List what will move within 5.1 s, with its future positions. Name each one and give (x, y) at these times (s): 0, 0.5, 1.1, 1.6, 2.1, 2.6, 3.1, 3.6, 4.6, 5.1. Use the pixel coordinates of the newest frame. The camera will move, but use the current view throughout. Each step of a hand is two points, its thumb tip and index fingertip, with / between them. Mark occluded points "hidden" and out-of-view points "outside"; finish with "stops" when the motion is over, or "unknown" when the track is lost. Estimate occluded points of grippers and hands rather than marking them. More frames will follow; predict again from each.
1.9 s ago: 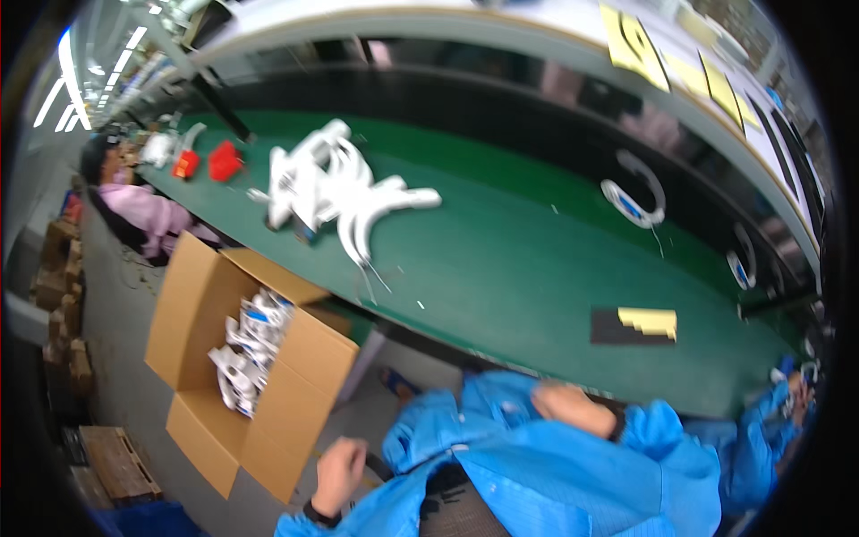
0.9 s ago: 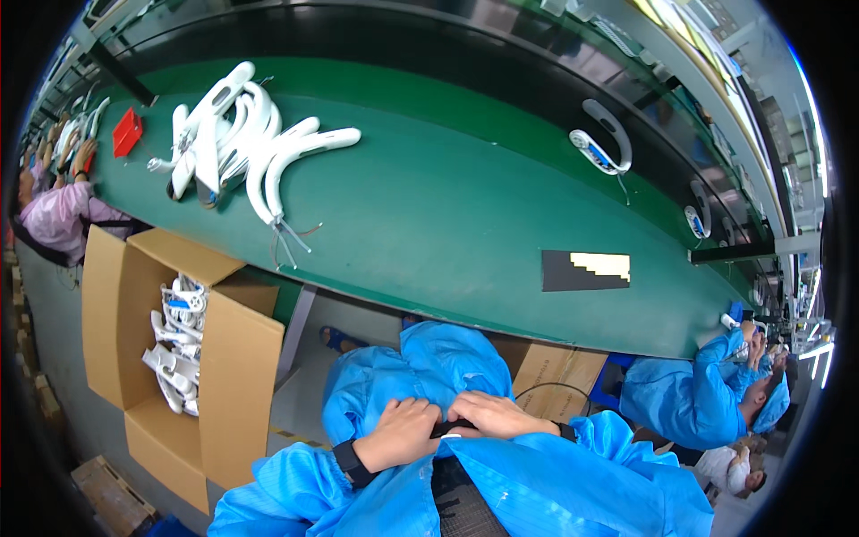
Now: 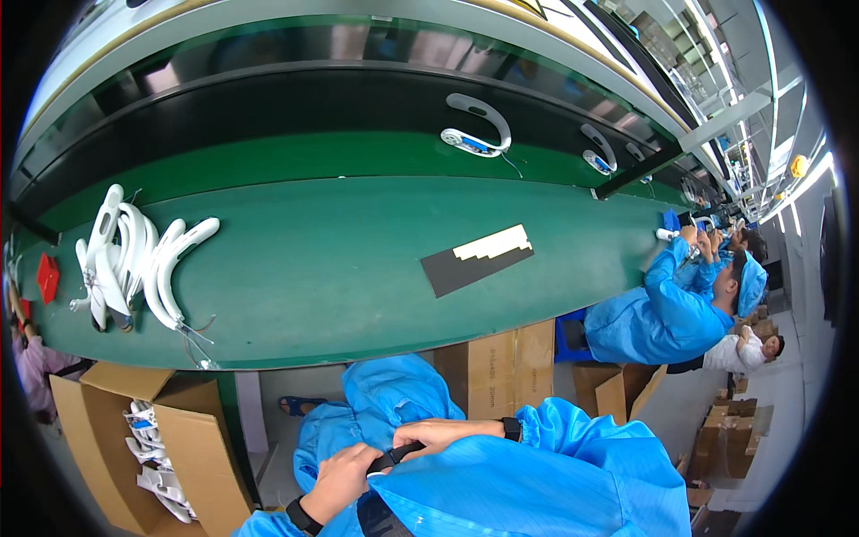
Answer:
black waist bag: hidden hidden (496, 255) (345, 235) (361, 229) (376, 234) (357, 208) (391, 194) (394, 203) (415, 210)
bundle of black cables: hidden hidden (495, 381) (374, 340) (374, 340) (374, 340) (395, 268) (458, 245) (479, 217) (539, 148)
left hand: (383, 468)/(379, 459) (373, 453)/(358, 427) (300, 453)/(297, 437) (336, 531)/(331, 523) (274, 498)/(278, 489) (360, 367)/(356, 352) (393, 282)/(403, 278) (392, 257)/(405, 260) (387, 256)/(391, 238) (430, 268)/(418, 222)
right hand: (403, 462)/(400, 452) (442, 437)/(426, 426) (609, 0)/(586, 23) (330, 144)/(322, 102) (190, 493)/(181, 477) (415, 337)/(428, 333) (436, 273)/(439, 292) (433, 297)/(418, 299) (495, 297)/(484, 276) (530, 235)/(511, 232)

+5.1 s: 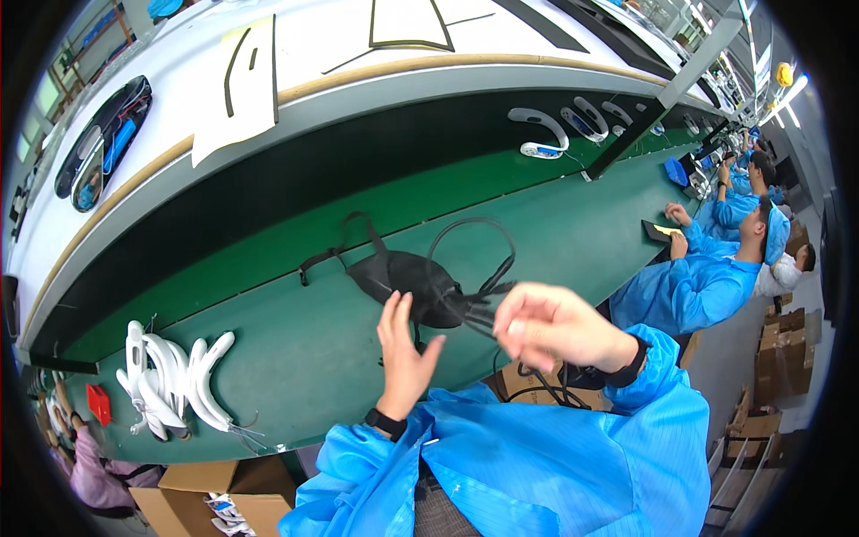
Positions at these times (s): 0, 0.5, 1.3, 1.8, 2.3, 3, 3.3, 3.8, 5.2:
black waist bag: (408, 285) (402, 292) (406, 308) (405, 313) (405, 313) (407, 311) (403, 308) (406, 299) (390, 304)
bundle of black cables: (483, 302) (501, 373) (612, 374) (609, 365) (592, 356) (558, 352) (561, 343) (490, 323) (492, 353)
left hand: (438, 338)/(414, 299) (432, 325)/(426, 306) (430, 358)/(428, 343) (455, 403)/(457, 400) (436, 362)/(421, 315) (433, 355)/(451, 367) (456, 354)/(467, 360) (450, 339)/(463, 346) (417, 339)/(446, 339)
right hand: (514, 332)/(494, 331) (572, 289)/(562, 261) (614, 324)/(606, 324) (583, 324)/(583, 324) (575, 332)/(584, 326) (594, 302)/(573, 273) (584, 293)/(572, 275) (487, 390)/(488, 374) (508, 332)/(499, 350)

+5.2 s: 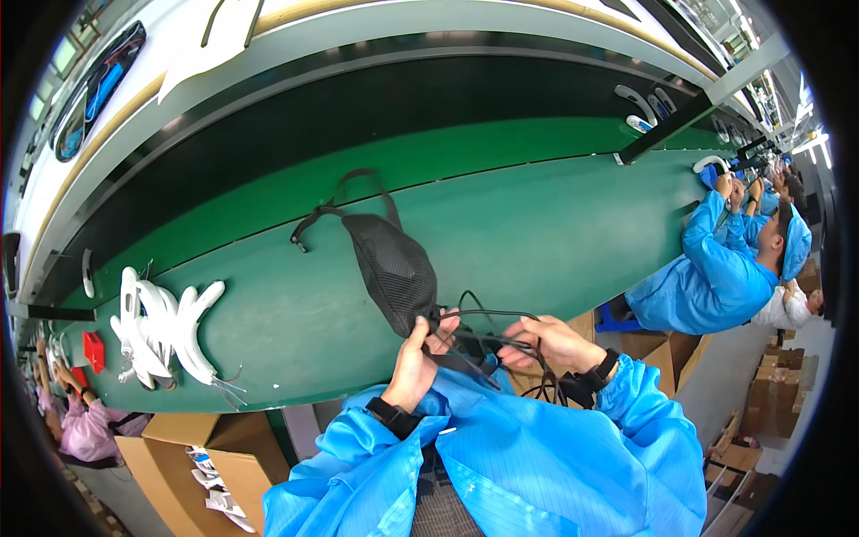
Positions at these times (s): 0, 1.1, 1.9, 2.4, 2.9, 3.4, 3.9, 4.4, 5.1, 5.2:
black waist bag: (395, 271) (358, 240) (344, 250) (356, 263) (387, 305) (380, 308) (404, 310) (518, 328) hidden hidden
bundle of black cables: (503, 346) (491, 422) (466, 486) (499, 489) (504, 472) (504, 472) (489, 353) (522, 392) hidden hidden
left hand: (420, 316)/(452, 319) (361, 265)/(389, 266) (356, 284)/(382, 292) (374, 292)/(395, 303) (422, 398)/(418, 379) (391, 438)/(378, 414) (355, 345)/(352, 338) (344, 512)/(344, 510) (273, 429)/(270, 398) (220, 425)/(206, 385)
right hand: (522, 320)/(509, 338) (505, 491)/(499, 488) (480, 524)/outside (526, 530)/(512, 536) (479, 388)/(483, 373) (330, 272)/(330, 257) (380, 351)/(350, 349) (521, 375)/(542, 370) (513, 475)/(522, 471) (505, 449)/(511, 443)

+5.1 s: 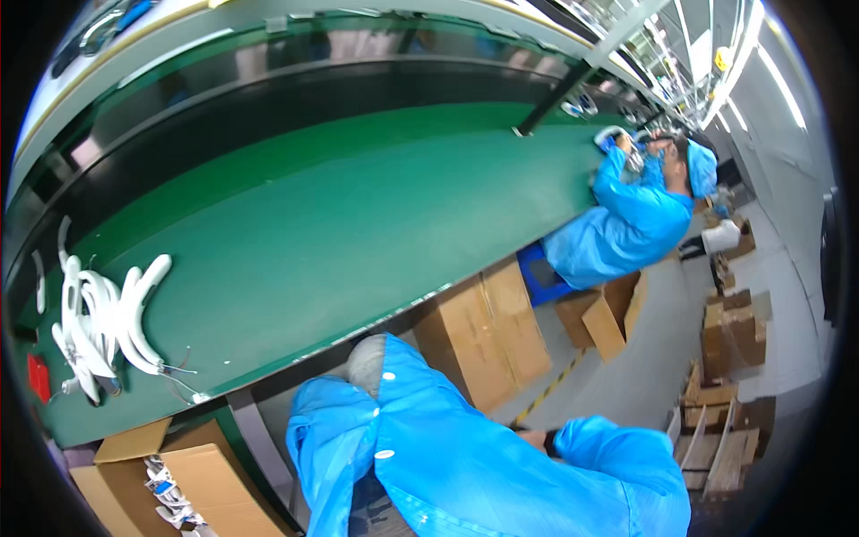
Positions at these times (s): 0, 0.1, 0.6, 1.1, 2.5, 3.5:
left hand: (245, 369)/(241, 328) (185, 344)/(177, 285) (164, 335)/(160, 271) (196, 385)/(184, 360) (263, 453)/(268, 448) (382, 411)/(338, 369)
right hand: (498, 445)/(505, 441) (480, 426)/(484, 421) (456, 370)/(458, 372) (502, 415)/(502, 425) (453, 390)/(454, 381) (385, 398)/(381, 391)

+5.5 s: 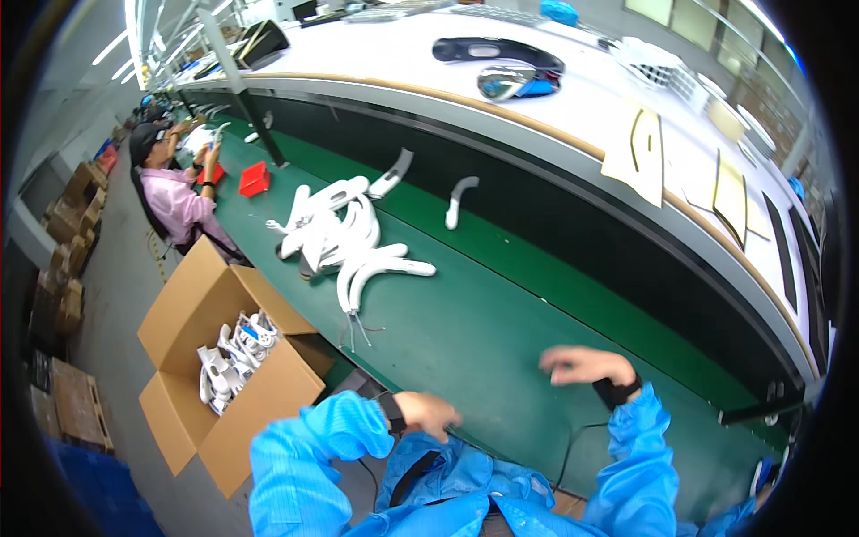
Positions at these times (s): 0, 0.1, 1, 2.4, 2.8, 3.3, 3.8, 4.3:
white curved housing with circuit board: (456, 201) (456, 201) (466, 237) (479, 340) (470, 341) (460, 341) (451, 341) (451, 341)
black rectangular foam sheet: hidden hidden hidden (784, 230) (775, 249) (783, 312) (515, 393) (539, 409)
left hand: (451, 426)/(459, 411) (432, 408)/(438, 391) (242, 336)/(238, 332) (447, 363)/(449, 349) (442, 362)/(440, 347) (434, 354)/(438, 340) (482, 399)/(487, 382) (500, 399)/(499, 389)
right hand: (560, 351)/(560, 341) (534, 334)/(531, 329) (500, 265)/(500, 260) (707, 328)/(710, 321) (774, 278)/(787, 300) (764, 340)/(770, 327) (523, 443)/(526, 441) (566, 429)/(574, 413)

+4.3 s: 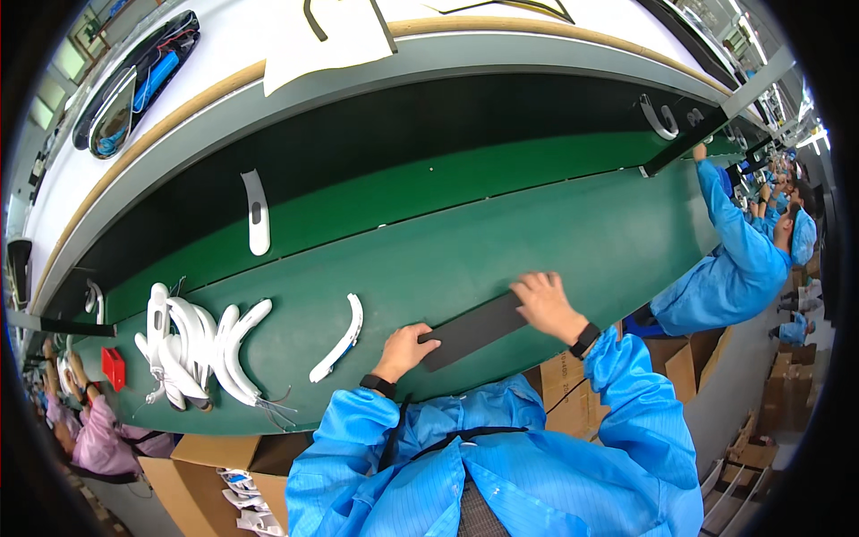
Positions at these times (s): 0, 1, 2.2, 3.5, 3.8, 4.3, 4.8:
white curved housing with circuit board: (345, 341) (345, 341) (345, 341) (327, 328) (325, 328) (325, 327) (364, 324)
black rectangular foam sheet: (476, 328) (497, 330) (476, 330) stops
left hand: (436, 341)/(427, 332) (437, 327)/(439, 323) (433, 329)/(427, 313) (368, 377)/(342, 340) (367, 376)/(341, 341) (365, 375)/(342, 341) (377, 368)/(354, 336)
right hand: (518, 314)/(513, 294) (450, 315)/(444, 307) (452, 292)/(449, 288) (327, 374)/(328, 366) (327, 372)/(330, 364) (325, 370)/(330, 362) (355, 344)/(361, 304)

